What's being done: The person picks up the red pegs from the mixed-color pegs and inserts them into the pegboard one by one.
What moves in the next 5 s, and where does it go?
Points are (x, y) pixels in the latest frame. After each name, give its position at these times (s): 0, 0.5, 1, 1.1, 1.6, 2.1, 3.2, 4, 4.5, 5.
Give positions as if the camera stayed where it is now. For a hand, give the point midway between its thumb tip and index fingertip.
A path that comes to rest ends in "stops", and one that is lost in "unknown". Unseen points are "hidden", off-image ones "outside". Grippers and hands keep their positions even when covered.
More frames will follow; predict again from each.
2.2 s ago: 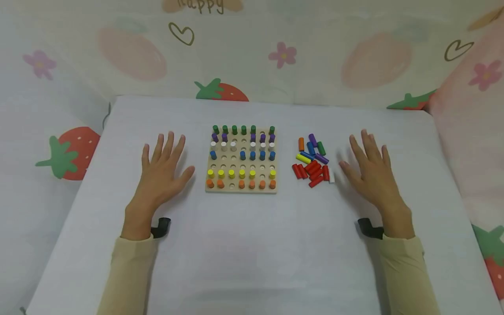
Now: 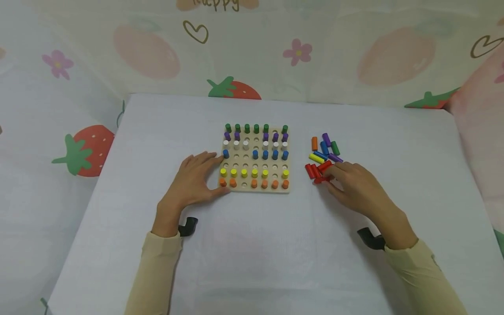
red peg: (320, 179) (305, 176) (294, 168) (292, 166) (278, 161) (260, 160) (229, 161) (226, 160) stops
right hand: (317, 182) (303, 176) (289, 168) (286, 167) (272, 162) (256, 160) (225, 159) (221, 160) (220, 161) (225, 161)

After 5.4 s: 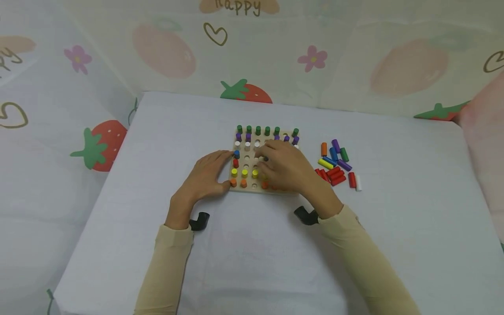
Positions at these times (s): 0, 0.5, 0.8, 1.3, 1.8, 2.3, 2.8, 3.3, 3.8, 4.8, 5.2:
red peg: (318, 173) (318, 173) (318, 173) (318, 173) (317, 176) (315, 176) (316, 176) (315, 176) (309, 170) (283, 164) (273, 164)
right hand: (254, 162) (282, 165) (296, 170) (311, 178) (314, 181) (313, 181) (314, 178) (311, 175) (305, 169) (276, 165) (267, 164)

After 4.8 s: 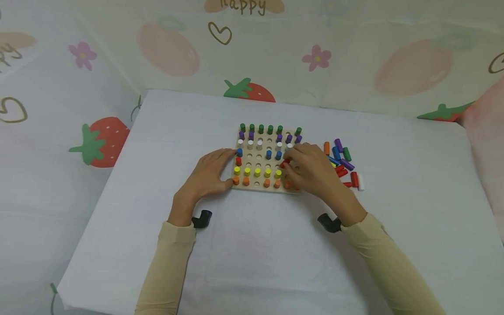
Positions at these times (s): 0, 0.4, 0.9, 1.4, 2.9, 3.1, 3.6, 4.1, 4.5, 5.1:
red peg: (285, 163) (275, 163) (260, 163) (249, 162) stops
right hand: (278, 164) (270, 163) (256, 163) (246, 163) (271, 164) (282, 165) (305, 168) (323, 179) (333, 184) (337, 186)

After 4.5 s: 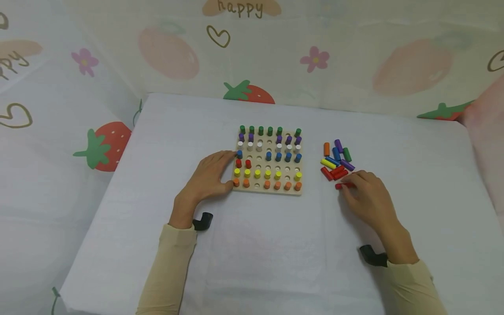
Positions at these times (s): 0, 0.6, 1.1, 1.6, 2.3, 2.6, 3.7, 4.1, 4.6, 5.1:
red peg: (341, 186) (342, 186) (344, 186) (342, 184) (327, 180) (316, 173) (284, 165) (272, 164) (264, 164) (259, 163)
right hand: (334, 184) (337, 187) (341, 188) (338, 185) (322, 178) (310, 172) (279, 165) (269, 163) (260, 163) (253, 165)

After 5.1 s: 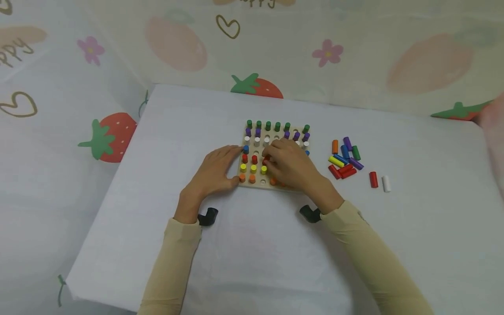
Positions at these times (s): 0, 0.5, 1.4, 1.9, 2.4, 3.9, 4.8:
red peg: (335, 171) (335, 171) (335, 171) (335, 171) (333, 172) (333, 172) (318, 166)
right hand: (260, 161) (267, 161) (311, 169) (327, 174) (328, 175) (328, 170) (312, 165)

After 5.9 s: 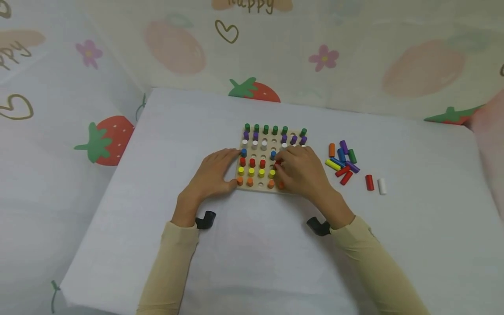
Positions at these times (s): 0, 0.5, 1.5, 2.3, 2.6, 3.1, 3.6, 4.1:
right hand: (271, 164) (267, 164) (285, 164) (323, 172) (331, 175) (338, 176) (342, 181) (344, 185)

